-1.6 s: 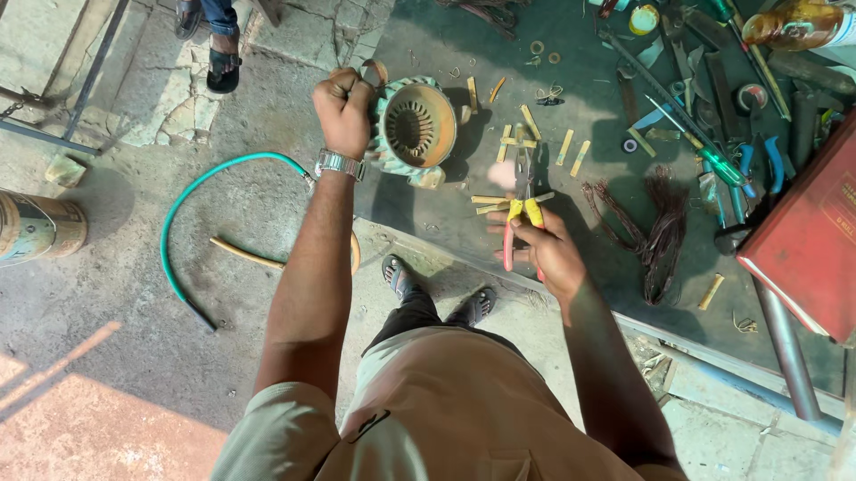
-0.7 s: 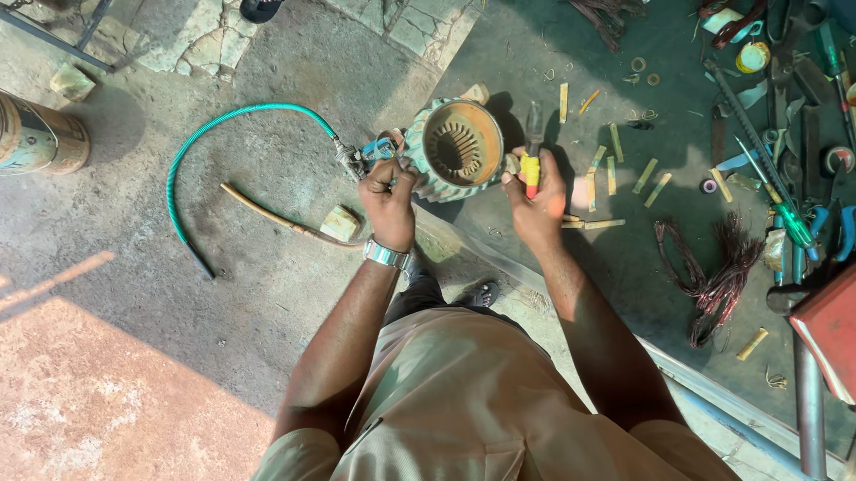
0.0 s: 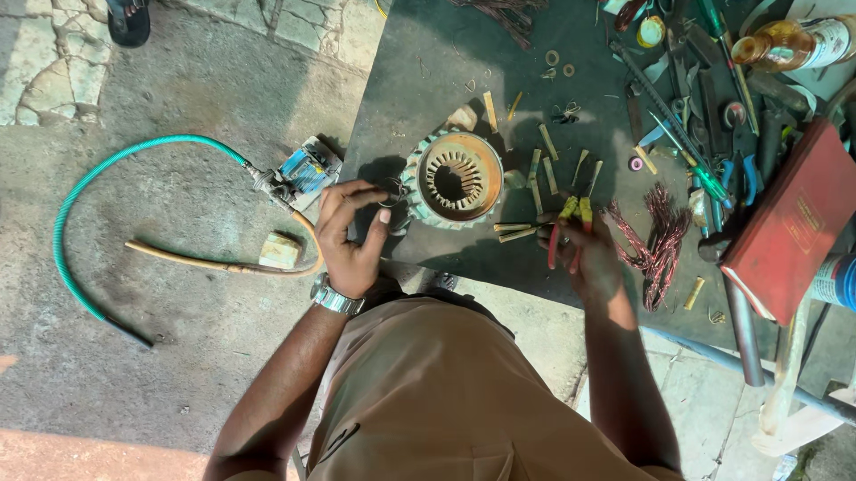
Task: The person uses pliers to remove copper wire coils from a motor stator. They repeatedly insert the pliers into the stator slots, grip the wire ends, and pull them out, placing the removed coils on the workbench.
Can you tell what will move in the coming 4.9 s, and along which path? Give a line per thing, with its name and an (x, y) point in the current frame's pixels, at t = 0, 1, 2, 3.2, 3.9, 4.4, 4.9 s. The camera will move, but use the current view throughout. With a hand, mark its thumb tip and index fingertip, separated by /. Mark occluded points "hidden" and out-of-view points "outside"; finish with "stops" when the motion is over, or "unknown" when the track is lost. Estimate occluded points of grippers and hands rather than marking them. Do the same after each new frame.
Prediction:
red and yellow handled pliers: (576, 210) (559, 196) (533, 200) (515, 203) (538, 199) (654, 226) (547, 200)
round finned motor stator: (455, 179) (455, 179) (456, 202) (461, 212) (443, 207) (432, 205) (446, 201)
small metal ring: (392, 198) (440, 197) hidden hidden hidden hidden hidden
yellowish insulation strip: hidden hidden hidden hidden (465, 206) (560, 214) (527, 167)
left hand: (387, 213)/(385, 198) (530, 221)/(548, 214) (463, 141)/(468, 121) (467, 141)/(466, 123) (487, 146)/(464, 125) (476, 141)/(458, 126) (480, 139)/(460, 124)
right hand: (563, 222)/(562, 196) (611, 196)/(636, 143) (541, 180)/(570, 137) (543, 171)/(565, 172) (612, 183)/(595, 186) (751, 237)/(746, 212) (617, 181)/(622, 146)

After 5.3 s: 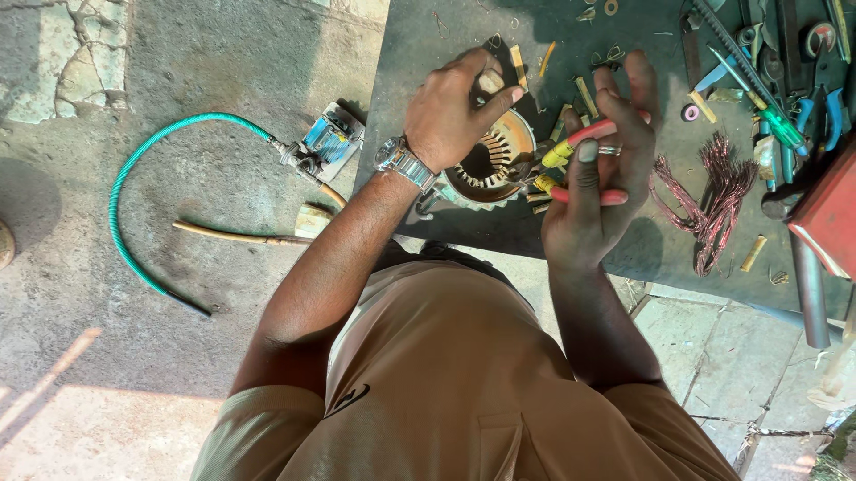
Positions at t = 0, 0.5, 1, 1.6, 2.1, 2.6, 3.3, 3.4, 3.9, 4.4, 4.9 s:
red and yellow handled pliers: (552, 170) (550, 177) (553, 179) (571, 166) outside (643, 157) (547, 220) (548, 209) (544, 208) (574, 194) (542, 166)
round finned motor stator: (484, 158) (484, 160) (483, 159) (481, 155) (483, 153) (481, 146) (478, 156) (481, 155) (481, 160) (478, 139) (478, 147)
left hand: (520, 92)/(495, 73) (519, 97)/(493, 73) (519, 88)/(489, 58) (519, 88)/(486, 65) (520, 86)/(485, 64) (505, 84)/(497, 67) (516, 90)/(500, 72) (517, 93)/(500, 75) (517, 95)/(503, 73) (506, 55)/(498, 49) (512, 87)/(498, 67)
right hand: (585, 145)/(600, 107) (611, 168)/(653, 124) (598, 156)/(627, 149) (618, 152)/(654, 133) outside (725, 137)/(803, 73) (549, 210)/(520, 150) (549, 212)/(518, 157) (559, 173)/(548, 101) (627, 213)/(644, 198) (564, 173)/(558, 92)

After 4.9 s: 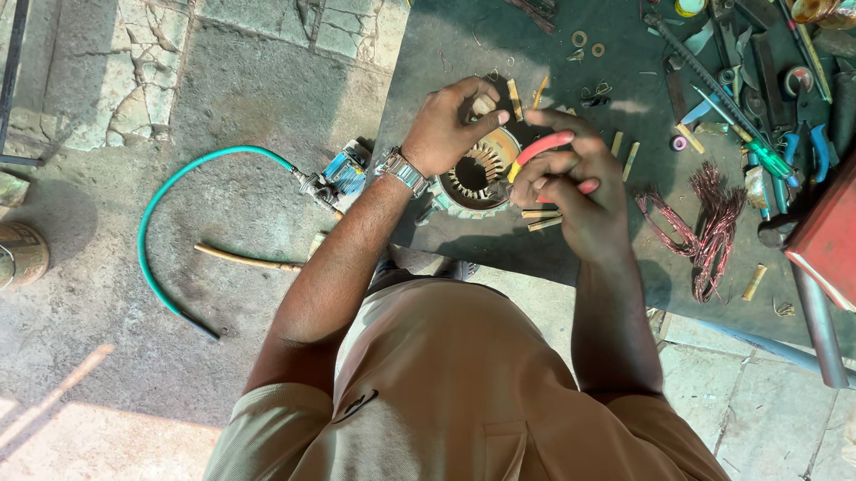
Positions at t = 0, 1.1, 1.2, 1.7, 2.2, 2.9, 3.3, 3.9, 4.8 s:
red and yellow handled pliers: (527, 179) (497, 153) (496, 155) (550, 159) (539, 176) (557, 182) (551, 179) (556, 176) (677, 174)
left hand: (505, 118)/(493, 102) (470, 89)/(489, 86) (472, 86)/(490, 84) (477, 92)/(489, 83) (478, 94)/(490, 85) (507, 107)/(499, 88) (506, 105)/(488, 84) (511, 108)/(487, 82) (501, 108)/(504, 87)
right hand: (548, 186)/(538, 114) (532, 117)/(530, 103) (527, 119)/(525, 108) (641, 141)/(635, 81) (593, 154)/(585, 108) (535, 139)/(563, 141) (579, 116)/(601, 135) (603, 132)/(630, 146) (748, 161)/(778, 141)

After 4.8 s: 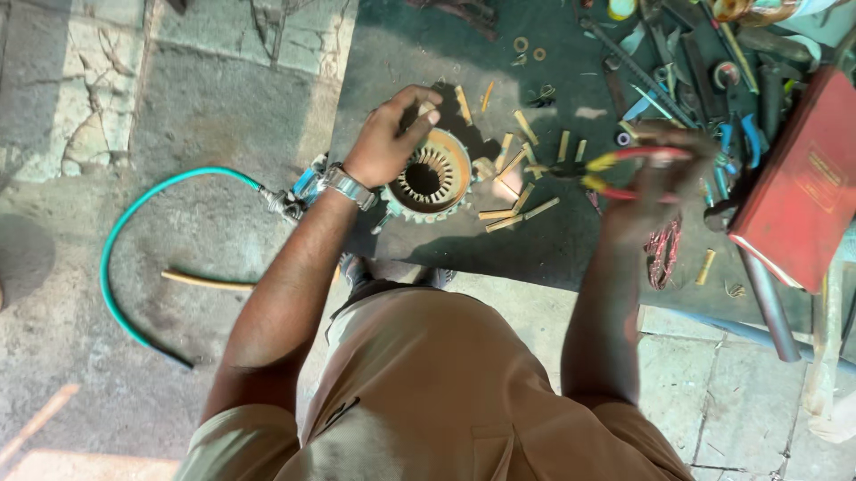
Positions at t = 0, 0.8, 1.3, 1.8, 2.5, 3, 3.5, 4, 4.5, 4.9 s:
red and yellow handled pliers: (597, 172) (582, 202) (553, 199) (553, 197) (486, 196) (453, 179) (451, 172) (441, 184) (459, 188) (470, 184)
round finned motor stator: (428, 175) (420, 183) (398, 187) (417, 187) (416, 189) (423, 190) (421, 190) stops
left hand: (436, 122)/(437, 103) (396, 141)/(373, 127) (354, 151)/(329, 134) (424, 155)/(412, 123) (425, 151)/(442, 137) (423, 150)/(438, 135) (413, 151)/(420, 134) (410, 153)/(417, 135) stops
right hand: (654, 156)/(676, 136) (618, 175)/(616, 146) (591, 172)/(603, 120) (558, 183)/(540, 164) (522, 213)/(509, 200) (459, 168)/(464, 109) (463, 154)/(463, 121) (468, 162)/(460, 144) (475, 175)/(496, 168) (494, 176)/(517, 159)

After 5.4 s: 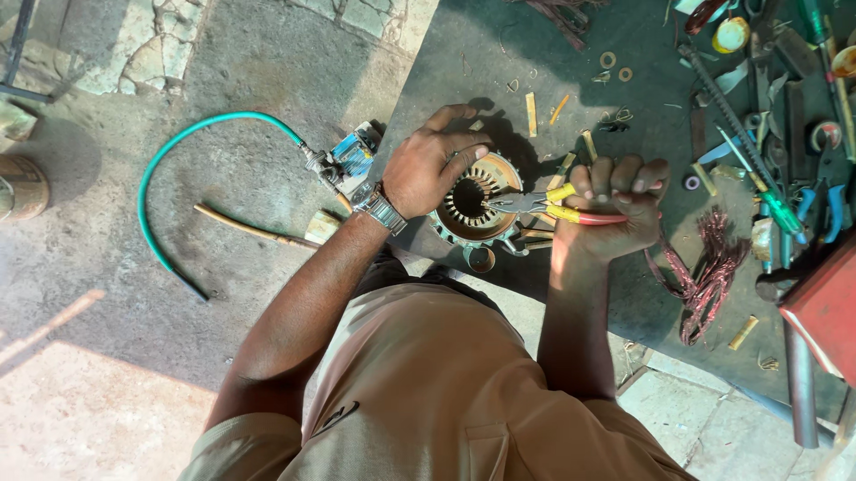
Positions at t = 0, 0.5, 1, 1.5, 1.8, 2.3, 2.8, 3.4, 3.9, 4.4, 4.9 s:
red and yellow handled pliers: (560, 202) (674, 205) (561, 235) (519, 213) (528, 216) (548, 217) (597, 229) (611, 196) (558, 246) (545, 218) (544, 220)
round finned motor stator: (476, 196) (475, 202) (476, 201) (475, 202) (477, 201) (483, 203) (478, 202) (480, 195) (481, 199) (491, 200) (495, 202)
yellowish insulation strip: (487, 203) (594, 188) hidden hidden hidden hidden hidden hidden hidden hidden hidden
left hand: (482, 153)/(486, 139) (480, 156)/(483, 143) (479, 154)/(483, 144) (480, 155)/(485, 142) (482, 155)/(486, 143) (489, 160)/(489, 147) (483, 158)/(487, 144) (486, 153)/(487, 142) (486, 162)/(506, 147) (488, 165)/(501, 142) (485, 167)/(500, 143)
right hand: (624, 188)/(643, 183) (790, 213)/(789, 177) (634, 228)/(672, 159) (542, 202)/(564, 161) (563, 203)/(586, 175) (596, 200)/(609, 195) (692, 222)/(702, 223) (669, 174)/(713, 120) (623, 254)/(669, 191) (581, 211)/(618, 161) (571, 194)/(592, 178)

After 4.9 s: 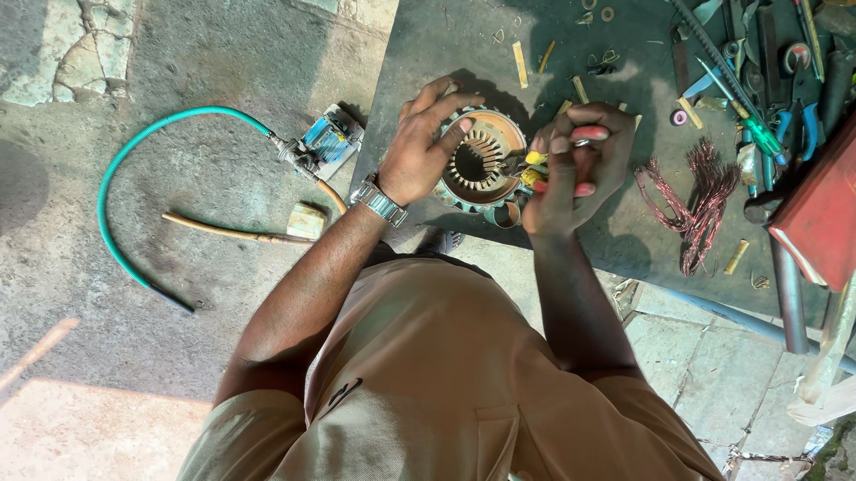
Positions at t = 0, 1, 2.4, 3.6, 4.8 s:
red and yellow handled pliers: (534, 167) (539, 162) (648, 148) (543, 147) (543, 151)
left hand: (466, 125)/(478, 99) (460, 130)/(470, 96) (459, 125)/(470, 96) (478, 82)/(475, 71) (496, 97)/(476, 95)
right hand: (559, 136)/(578, 118) (585, 154)/(607, 136) (741, 155)/(738, 134) (608, 131)/(640, 67) (596, 114)/(598, 112)

